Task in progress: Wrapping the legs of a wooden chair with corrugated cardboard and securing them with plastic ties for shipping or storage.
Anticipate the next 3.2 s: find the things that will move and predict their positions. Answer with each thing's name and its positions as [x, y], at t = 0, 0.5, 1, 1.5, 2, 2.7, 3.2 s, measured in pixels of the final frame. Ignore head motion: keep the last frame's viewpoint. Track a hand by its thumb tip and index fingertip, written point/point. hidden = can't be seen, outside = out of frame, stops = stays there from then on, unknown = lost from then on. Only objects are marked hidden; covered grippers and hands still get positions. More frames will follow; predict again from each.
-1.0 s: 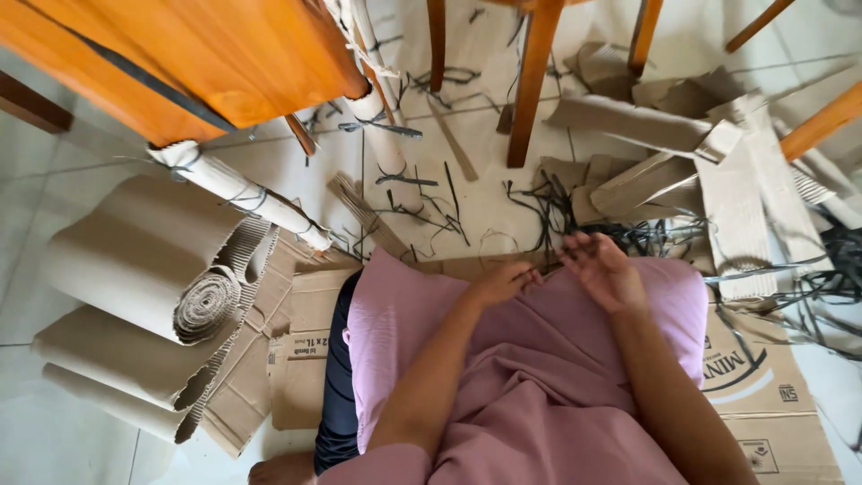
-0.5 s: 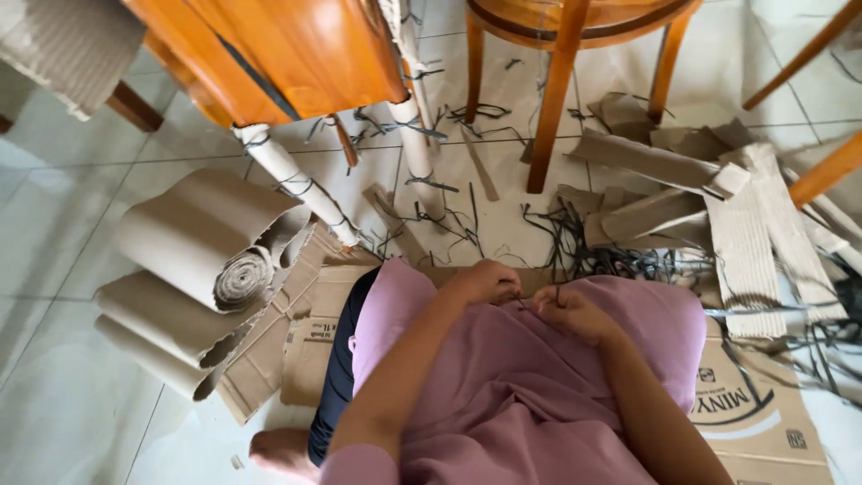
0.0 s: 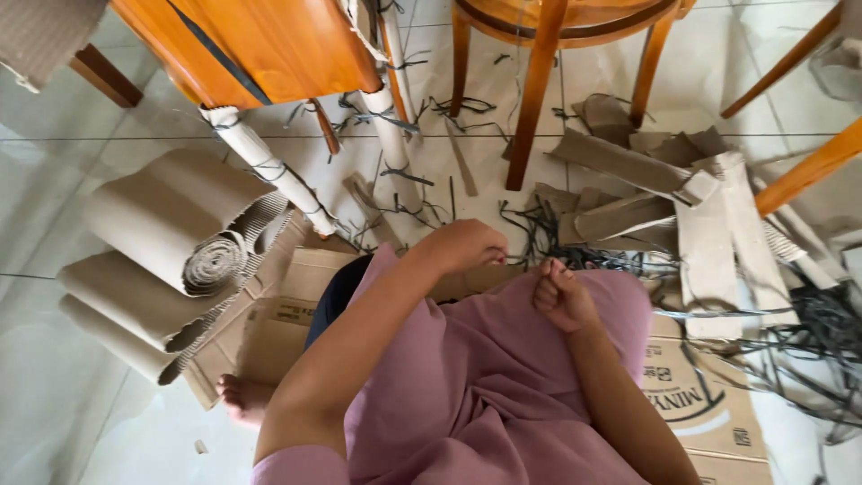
small black snips: [550, 271] [573, 274] [566, 291] [530, 203] [435, 134] [441, 155] hidden
short black plastic tie: [523, 261] [548, 267] [541, 245] hidden hidden hidden hidden
left hand: [498, 258]/[498, 265] [536, 259]/[531, 271] [535, 230]/[532, 247] [453, 218]/[463, 214] [339, 221]/[350, 220] [315, 183]/[306, 161] [292, 173]/[261, 164]
right hand: [552, 266]/[543, 272] [594, 263]/[594, 273] [545, 285]/[544, 282] [509, 198]/[512, 207] [408, 137]/[431, 159] [424, 155]/[432, 144] [389, 151]/[406, 147]

